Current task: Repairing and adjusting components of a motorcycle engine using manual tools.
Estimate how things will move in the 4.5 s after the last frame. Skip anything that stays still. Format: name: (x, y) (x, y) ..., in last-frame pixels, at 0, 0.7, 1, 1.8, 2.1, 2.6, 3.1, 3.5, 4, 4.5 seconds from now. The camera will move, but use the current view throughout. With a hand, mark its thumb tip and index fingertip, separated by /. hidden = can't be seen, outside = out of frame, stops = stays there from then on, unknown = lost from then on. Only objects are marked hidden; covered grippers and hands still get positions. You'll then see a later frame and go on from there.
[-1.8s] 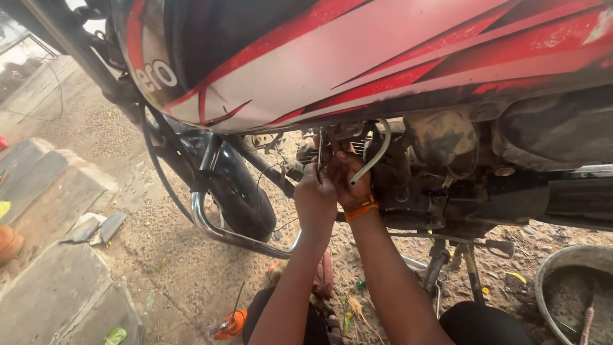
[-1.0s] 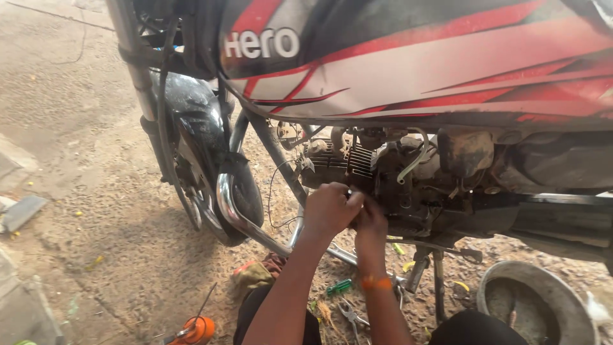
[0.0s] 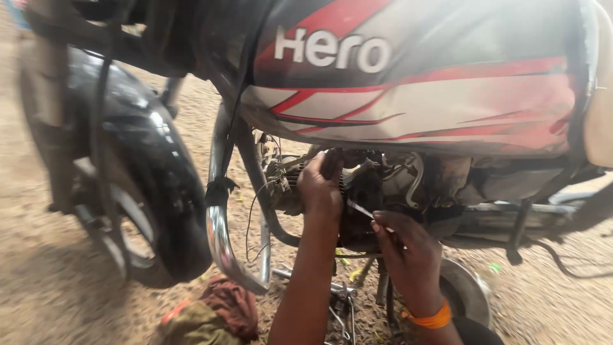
silver ring spanner: (366, 213) (337, 164) (336, 162) (346, 180) (344, 164) (338, 160) (335, 153) (337, 167) (335, 185) (337, 149)
left hand: (320, 156)/(323, 152) (313, 157)/(327, 149) (305, 155)/(331, 147) (307, 158)/(331, 147) (307, 157)/(330, 147) (306, 157)/(330, 148) (305, 157)/(329, 147) (307, 158)/(330, 149) (302, 159)/(325, 148) (300, 159)/(325, 146)
right hand: (378, 225)/(381, 216) (343, 165)/(343, 160) (342, 161)/(342, 156) (347, 192)/(351, 192) (347, 163)/(351, 164) (345, 164)/(343, 157) (342, 152)/(345, 150) (342, 170)/(344, 172) (331, 194)/(336, 195) (343, 152)/(352, 155)

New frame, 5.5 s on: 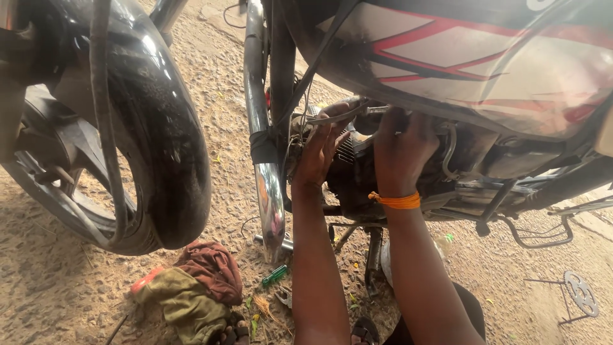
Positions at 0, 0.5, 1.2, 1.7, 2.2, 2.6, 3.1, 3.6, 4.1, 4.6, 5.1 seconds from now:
silver ring spanner: (377, 110) (384, 120) (393, 133) (388, 115) (356, 139) (390, 133) (367, 138) (351, 141) (388, 129) (368, 128) (353, 128)
left hand: (323, 117)/(343, 107) (327, 118)/(346, 107) (338, 121)/(353, 108) (337, 121)/(352, 108) (334, 119)/(350, 107) (333, 120)/(351, 106) (334, 122)/(350, 108) (329, 118)/(350, 107) (330, 121)/(350, 107) stops
right hand: (394, 106)/(401, 101) (348, 151)/(350, 159) (402, 141)/(402, 143) (394, 111)/(401, 108) (345, 151)/(347, 162) (394, 143)/(393, 144) (385, 110)/(394, 106) (342, 149)/(345, 163) (396, 131)/(397, 142) (381, 109)/(394, 106) (346, 139)/(347, 149)

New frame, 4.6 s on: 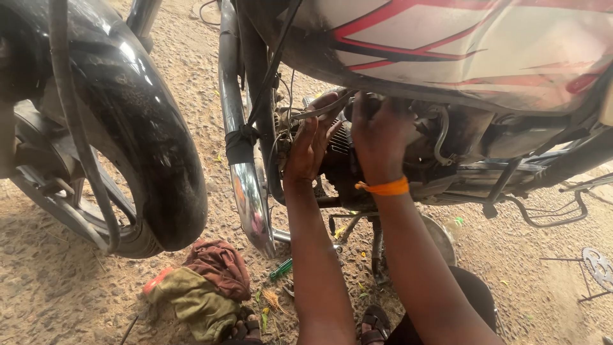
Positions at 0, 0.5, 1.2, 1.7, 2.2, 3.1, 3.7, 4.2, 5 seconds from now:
silver ring spanner: (352, 116) (340, 117) (359, 108) (341, 125) (358, 128) (349, 135) (343, 140) (346, 204) (352, 205)
left hand: (311, 114)/(331, 97) (310, 117)/(331, 96) (307, 119)/(331, 93) (307, 118)/(334, 93) (312, 120)/(332, 94) (307, 119)/(331, 93) (313, 120)/(332, 94) (320, 97)/(315, 94) (298, 83)/(288, 77)
right hand: (360, 95)/(373, 90) (333, 130)/(337, 139) (367, 108)/(369, 112) (338, 139)/(341, 149) (358, 147)/(358, 142) (364, 91)/(370, 86) (337, 155)/(342, 163) (350, 209)/(350, 210) (359, 211)/(364, 216)

